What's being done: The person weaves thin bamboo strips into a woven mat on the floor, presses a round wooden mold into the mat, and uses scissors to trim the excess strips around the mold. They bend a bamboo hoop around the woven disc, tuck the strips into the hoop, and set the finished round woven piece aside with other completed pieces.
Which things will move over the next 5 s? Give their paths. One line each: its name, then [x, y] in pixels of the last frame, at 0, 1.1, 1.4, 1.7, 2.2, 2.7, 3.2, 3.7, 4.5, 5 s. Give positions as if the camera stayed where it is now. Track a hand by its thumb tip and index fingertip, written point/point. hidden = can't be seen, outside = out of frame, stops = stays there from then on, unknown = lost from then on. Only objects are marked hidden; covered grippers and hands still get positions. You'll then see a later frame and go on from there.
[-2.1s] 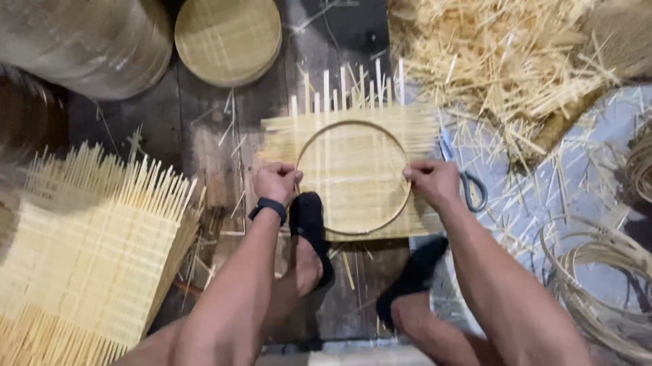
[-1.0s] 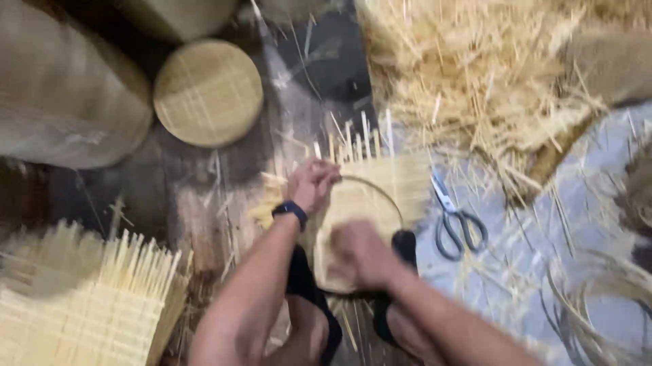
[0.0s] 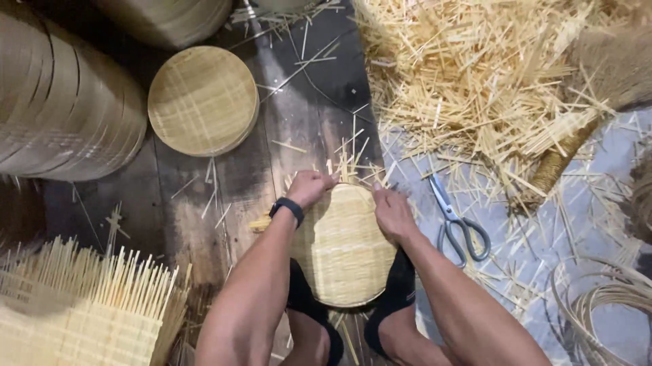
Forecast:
woven bamboo mat: [344, 244] [329, 232] [370, 256] [358, 257] [349, 245] [359, 245] [362, 249] [362, 251] [360, 256] [354, 259]
bamboo hoop: [344, 245] [332, 237] [373, 264] [358, 258] [349, 245] [359, 245] [362, 249] [363, 251] [362, 256] [354, 261]
round wooden mold: hidden [335, 239] [371, 259] [364, 255] [349, 243] [359, 247] [362, 248] [365, 251] [364, 258] [357, 261]
large metal scissors: [454, 222] [454, 222] [454, 222] [457, 225] [457, 284] [438, 253] [439, 232] [423, 219] [415, 221] [419, 227]
left hand: [337, 181]/[329, 193] [320, 212]/[289, 195] [354, 302]/[360, 296] [351, 273]/[353, 243] [378, 246]/[359, 208] [383, 244]/[354, 206] [381, 257]/[368, 211] [379, 270]/[379, 224] [385, 281]/[381, 241] [384, 284]/[367, 238]
right hand: [377, 188]/[379, 204] [481, 240]/[485, 229] [487, 270]/[490, 262] [451, 254]/[470, 232] [444, 291]/[464, 286] [440, 267]/[451, 249] [440, 240]/[448, 230] [431, 235]/[446, 223] [429, 234]/[439, 216] [433, 229]/[435, 220]

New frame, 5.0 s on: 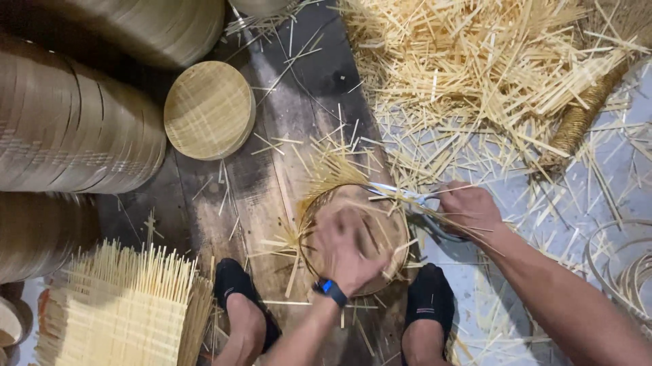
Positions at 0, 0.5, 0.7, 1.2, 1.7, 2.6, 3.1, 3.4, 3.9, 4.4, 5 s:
woven bamboo mat: [352, 236] [355, 234] [356, 235] [352, 234] [355, 238] [350, 242] [344, 247] [343, 248] [354, 254] [356, 251] [357, 258]
bamboo hoop: [352, 238] [355, 234] [356, 235] [352, 234] [355, 238] [350, 242] [344, 247] [343, 248] [354, 254] [356, 251] [357, 258]
round wooden mold: [356, 238] [356, 236] [356, 238] [352, 234] [356, 239] [350, 243] [345, 248] [344, 248] [354, 255] [355, 252] [357, 258]
large metal scissors: [418, 201] [418, 197] [413, 197] [415, 192] [414, 193] [395, 196] [402, 202] [436, 194] [491, 153] stops
left hand: [384, 260]/[364, 215] [373, 254]/[348, 201] [369, 261]/[356, 203] [377, 243]/[346, 205] [383, 252]/[366, 215] [366, 278]/[367, 233] [345, 273]/[365, 246] [342, 273]/[367, 252] [351, 189]/[338, 192] [352, 191]/[342, 191] [308, 235]/[304, 236]
right hand: [440, 203]/[442, 194] [438, 203]/[446, 191] [434, 210]/[442, 194] [442, 206]/[447, 192] [438, 210]/[444, 187] [421, 214]/[425, 196] [420, 214]/[427, 195] [436, 200]/[441, 186] [414, 235]/[417, 227] [402, 241]/[411, 239] [408, 250]/[410, 247]

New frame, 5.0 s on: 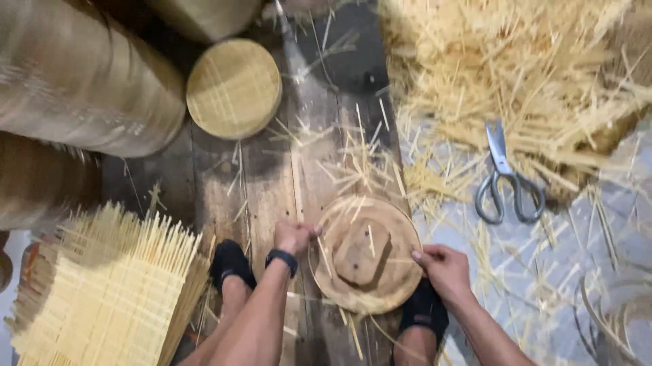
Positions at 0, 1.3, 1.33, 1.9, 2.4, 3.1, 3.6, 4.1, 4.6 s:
woven bamboo mat: [365, 254] [371, 216] [357, 224] [346, 200] [302, 119] [227, 73] [222, 72] [222, 72] [225, 56]
bamboo hoop: [365, 254] [371, 216] [357, 224] [346, 200] [302, 119] [227, 73] [222, 72] [222, 72] [224, 56]
round wooden mold: [365, 254] [389, 237] [398, 243] [484, 239] [483, 239] [484, 234] [412, 215] [345, 203] [345, 203]
left hand: [317, 227]/[313, 227] [329, 219]/[338, 221] [318, 215]/[327, 232] [303, 243]/[300, 226] [277, 173]/[282, 170] [241, 127]/[243, 113] [347, 207]/[349, 203] [202, 137]/[194, 136] [183, 82]/[176, 74]
right hand: [417, 250]/[418, 249] [405, 251]/[405, 233] [415, 253]/[410, 232] [474, 242]/[522, 221] [471, 247]/[520, 222] [478, 249]/[513, 220] [467, 231]/[481, 214] [403, 184]/[405, 160] [265, 41]/[269, 37]

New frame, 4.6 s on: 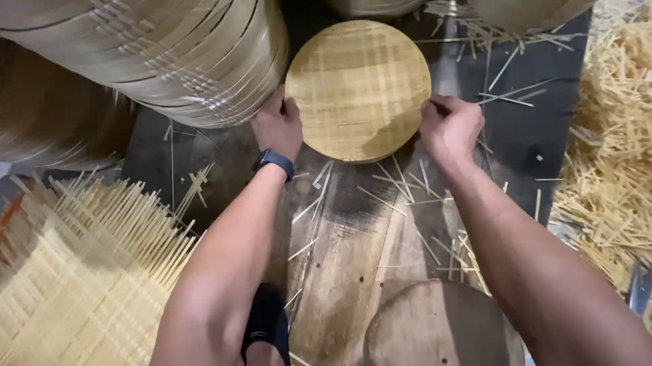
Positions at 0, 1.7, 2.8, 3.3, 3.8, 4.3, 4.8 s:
woven bamboo mat: [76, 290] [91, 280] outside outside outside outside outside
left hand: [291, 99]/[287, 85] [118, 354]/[131, 326] outside/[372, 356] outside outside outside outside

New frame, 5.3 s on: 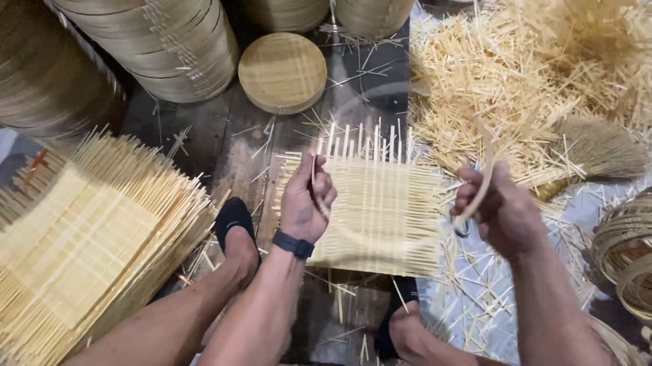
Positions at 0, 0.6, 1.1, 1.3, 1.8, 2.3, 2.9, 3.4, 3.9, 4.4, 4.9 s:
woven bamboo mat: [365, 208] [365, 208] [365, 208] [365, 208] [365, 208] [365, 208] [377, 187] [367, 199] [362, 210] [364, 200] [365, 207]
bamboo hoop: [399, 173] [377, 196] [356, 212] [356, 218] [357, 218] [353, 212] [376, 198] [367, 206] [362, 216] [366, 206] [366, 212]
left hand: [320, 160]/[336, 166] [311, 166]/[320, 173] [307, 205]/[303, 199] [306, 204]/[301, 202] [308, 208]/[303, 206] [305, 204]/[300, 202] [374, 152]/[373, 152] [367, 159]/[366, 165] [368, 161]/[355, 173] [333, 158]/[326, 158] [331, 167]/[326, 174]
right hand: [483, 167]/[463, 176] [452, 188]/[434, 195] [402, 217]/[408, 206] [403, 217]/[407, 211] [404, 219]/[410, 215] [404, 217]/[409, 214] [336, 249]/[345, 212] [381, 164]/[380, 162] [391, 173]/[391, 190] [344, 153]/[352, 157] [344, 157]/[351, 161]

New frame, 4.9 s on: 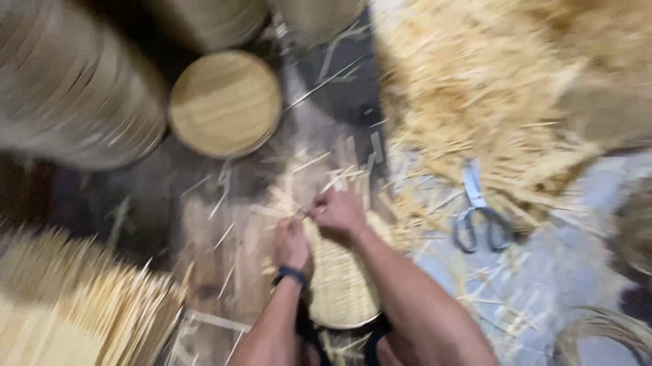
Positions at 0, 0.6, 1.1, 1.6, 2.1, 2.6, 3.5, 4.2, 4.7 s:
round wooden mold: hidden [348, 249] [333, 257] [354, 274] [335, 268] [335, 262] [343, 264] [344, 272] [346, 276]
large metal scissors: [479, 208] [479, 208] [479, 208] [477, 222] [454, 235] [459, 262] [410, 251] [405, 247] [396, 247]
woven bamboo mat: [341, 264] [357, 234] [343, 244] [359, 265] [332, 268] [337, 259] [343, 273] [338, 275] [338, 277]
bamboo hoop: [344, 266] [357, 242] [336, 255] [357, 270] [336, 269] [335, 262] [341, 267] [343, 272] [345, 275]
left hand: [295, 218]/[294, 224] [358, 267]/[338, 263] [326, 274]/[334, 264] [370, 292]/[360, 253] [325, 283]/[341, 246] [355, 287]/[322, 235] [339, 294]/[339, 243] [354, 294]/[336, 241] [360, 290]/[352, 248]
right hand: [304, 212]/[315, 209] [496, 307]/[496, 301] [453, 264]/[471, 250] [457, 256]/[480, 240] [453, 263]/[465, 252] [446, 271]/[461, 260] [417, 263]/[430, 255] [420, 261]/[424, 251] [417, 262]/[420, 249]

